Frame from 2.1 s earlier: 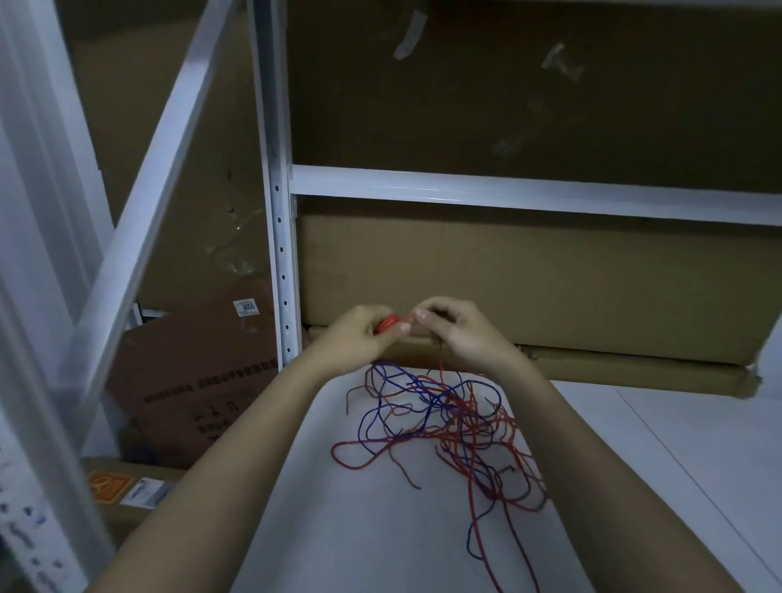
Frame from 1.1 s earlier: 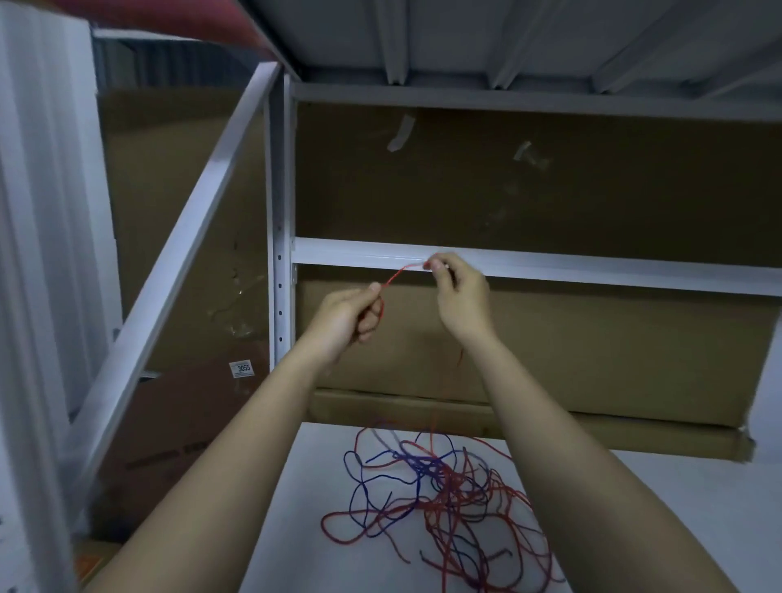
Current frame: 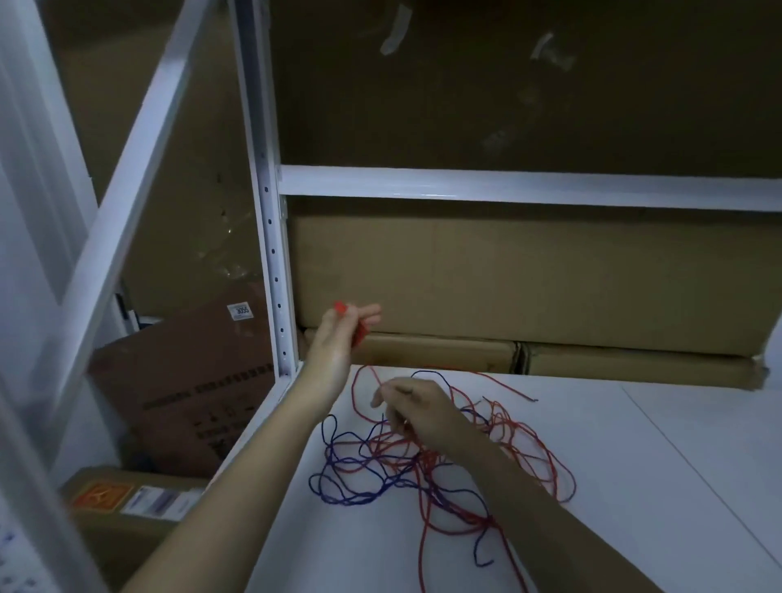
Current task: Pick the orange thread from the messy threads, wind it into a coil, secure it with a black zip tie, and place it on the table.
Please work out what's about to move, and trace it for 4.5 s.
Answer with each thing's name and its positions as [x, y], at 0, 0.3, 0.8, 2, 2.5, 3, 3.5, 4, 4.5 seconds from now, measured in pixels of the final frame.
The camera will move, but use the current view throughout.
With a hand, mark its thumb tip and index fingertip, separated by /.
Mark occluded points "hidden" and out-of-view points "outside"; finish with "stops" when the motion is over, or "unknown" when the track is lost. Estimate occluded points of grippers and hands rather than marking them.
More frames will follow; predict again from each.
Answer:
orange thread: [354, 328] [390, 415] [374, 333] [406, 176] [381, 286] [409, 365] [415, 415] [405, 426] [432, 429]
left hand: [351, 305]/[375, 305] [390, 396]/[382, 423] [357, 316]/[371, 353] [363, 192]/[382, 224] [366, 254]/[393, 260] [406, 340]/[432, 369] [418, 406]/[428, 420] [401, 401]/[430, 424] [427, 400]/[442, 414]
right hand: [384, 386]/[377, 407] [394, 414]/[392, 427] [389, 394]/[396, 405] [469, 164]/[456, 174] [417, 351]/[410, 350] [438, 354]/[432, 364] [437, 446]/[426, 447] [451, 441]/[436, 439] [452, 440]/[436, 441]

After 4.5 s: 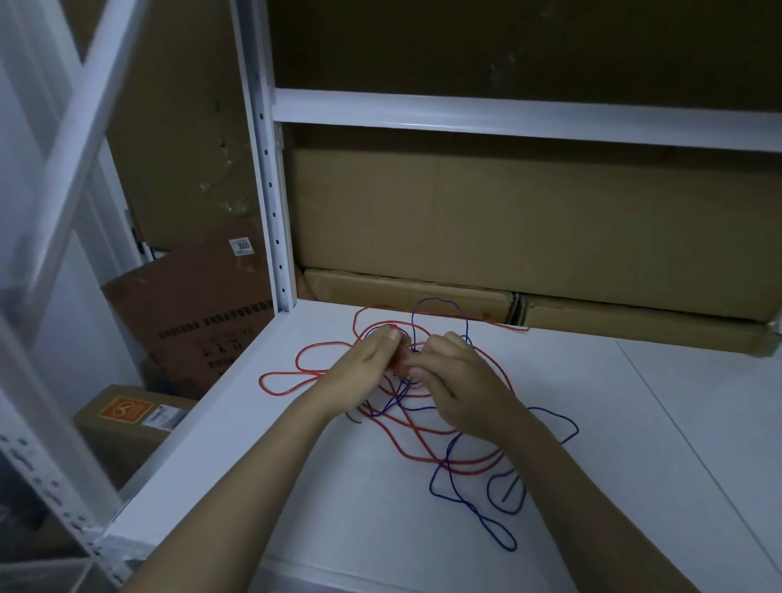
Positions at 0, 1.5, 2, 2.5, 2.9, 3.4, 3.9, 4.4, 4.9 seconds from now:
orange thread: [400, 355] [386, 413] [725, 503] outside outside outside outside outside outside
left hand: [397, 326]/[413, 343] [380, 381]/[385, 401] [734, 457]/[710, 467] outside outside outside outside outside outside
right hand: [417, 365]/[403, 365] [408, 409]/[399, 392] [747, 490]/[711, 476] outside outside outside outside outside outside

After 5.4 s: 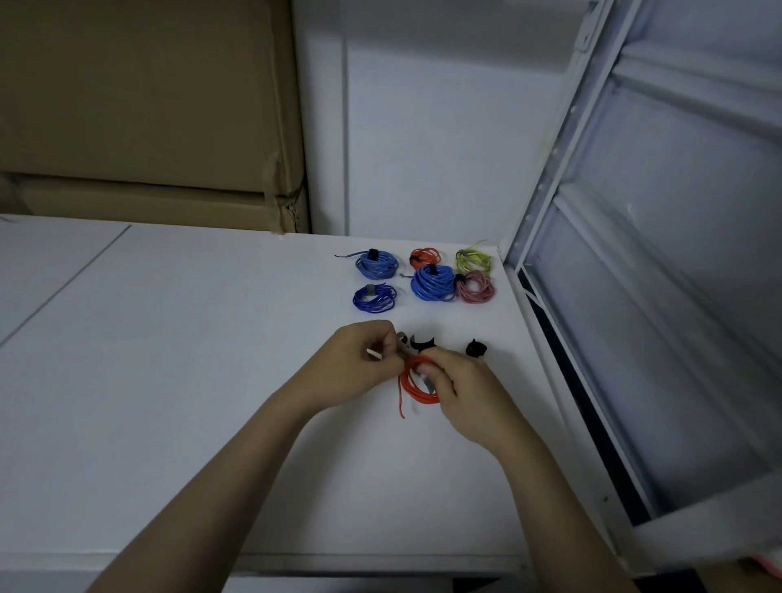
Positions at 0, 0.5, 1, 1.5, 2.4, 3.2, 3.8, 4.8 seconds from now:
orange thread: [419, 380] [415, 376] [404, 377] [398, 369] [398, 360] [410, 370] [415, 371] [405, 349]
black strap tie: [408, 357] [409, 360] [406, 368] [400, 355] [396, 336] [413, 344] [424, 329] [423, 323]
left hand: [396, 357]/[389, 363] [399, 342]/[415, 341] [401, 351]/[412, 336] [394, 337]/[404, 331] [396, 324]/[402, 319] [409, 327]/[419, 327] [408, 334]/[426, 320] [411, 315]/[419, 307]
right hand: [425, 363]/[407, 362] [425, 360]/[405, 357] [413, 355]/[398, 361] [413, 363]/[410, 341] [411, 354]/[403, 338] [431, 340]/[422, 339] [425, 322]/[425, 320] [417, 329]/[417, 320]

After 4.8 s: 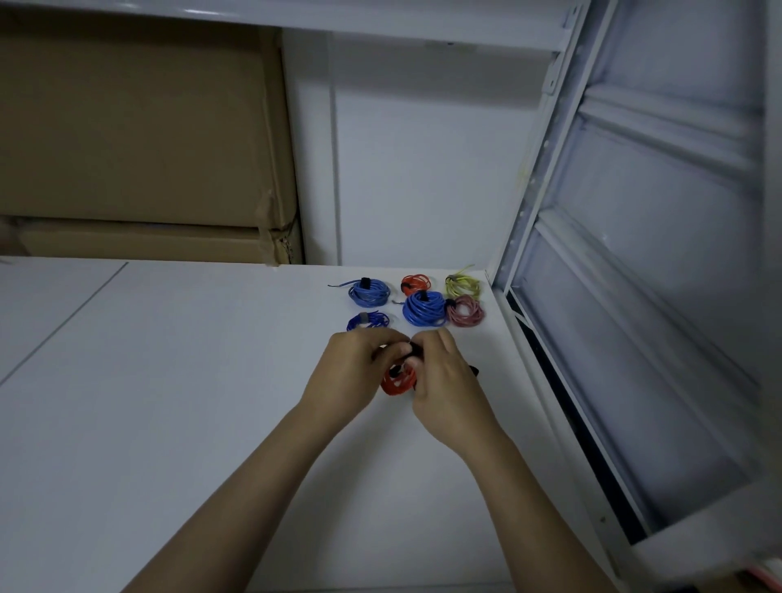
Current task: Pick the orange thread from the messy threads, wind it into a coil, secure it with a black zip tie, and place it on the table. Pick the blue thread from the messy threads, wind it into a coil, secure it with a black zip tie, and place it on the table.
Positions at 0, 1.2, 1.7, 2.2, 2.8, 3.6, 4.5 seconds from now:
orange thread: [398, 377] [324, 296] [320, 306] [331, 292] hidden hidden hidden
black strap tie: [414, 351] [315, 278] [318, 290] [328, 280] hidden hidden hidden
left hand: [403, 343]/[411, 335] [311, 285]/[315, 278] [319, 280]/[314, 284] [336, 293]/[327, 293] [192, 286]/[184, 271] outside outside
right hand: [409, 356]/[409, 348] [397, 287]/[387, 288] [361, 301]/[365, 287] [388, 281]/[390, 278] [293, 274]/[289, 263] outside outside

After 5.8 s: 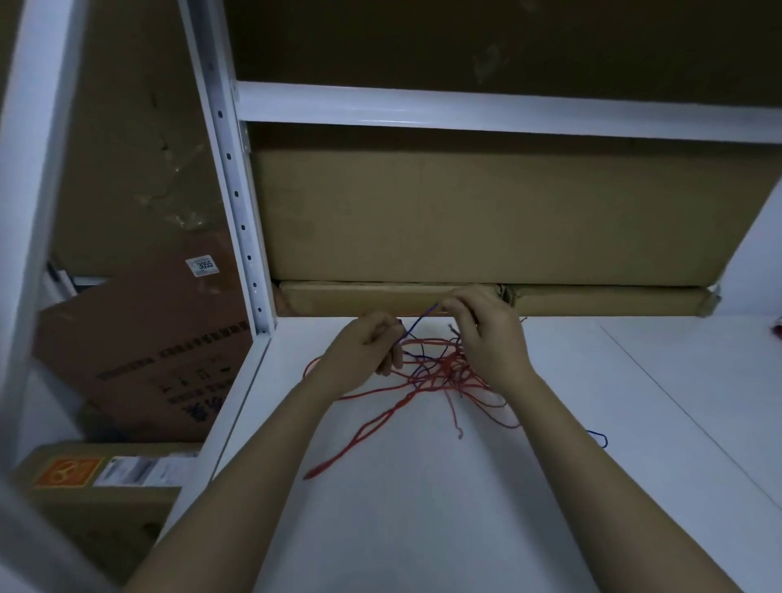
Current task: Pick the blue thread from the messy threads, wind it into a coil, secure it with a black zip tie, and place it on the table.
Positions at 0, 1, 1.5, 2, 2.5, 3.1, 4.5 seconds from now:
dark blue thread: [422, 320] [416, 351] [395, 375] [393, 349] [390, 359] [393, 328] [368, 280]
left hand: [394, 324]/[402, 339] [390, 343]/[391, 339] [395, 369]/[387, 381] [395, 326]/[382, 342] [404, 366]/[379, 378] [344, 339]/[339, 348] [361, 225]/[375, 235]
right hand: [453, 300]/[440, 305] [412, 385]/[403, 378] [405, 387]/[393, 371] [401, 381]/[387, 373] [397, 367]/[392, 363] [413, 316]/[419, 324] [395, 312]/[388, 316]

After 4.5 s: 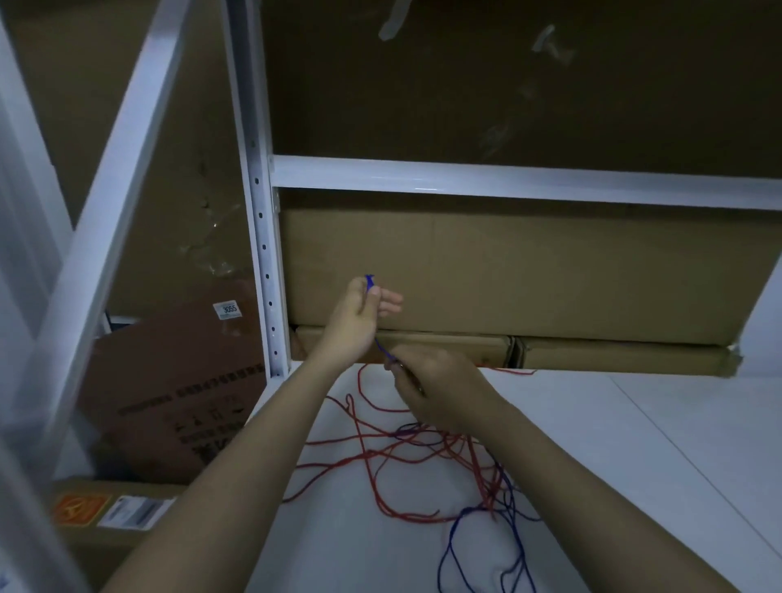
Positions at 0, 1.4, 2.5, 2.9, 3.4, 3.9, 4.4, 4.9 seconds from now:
dark blue thread: [379, 330] [430, 306] [426, 347] [424, 358] [432, 373] [441, 258] [437, 258] [453, 281]
left hand: [372, 282]/[385, 291] [412, 263]/[421, 290] [425, 325]/[434, 351] [425, 363]/[426, 351] [445, 375]/[428, 385] [435, 231]/[441, 246] [425, 229]/[434, 247] [450, 264]/[451, 292]
right hand: [400, 364]/[393, 367] [440, 384]/[437, 402] [445, 352]/[441, 372] [428, 402]/[414, 401] [440, 413]/[439, 404] [461, 388]/[456, 387] [457, 331]/[448, 342] [514, 215]/[500, 221]

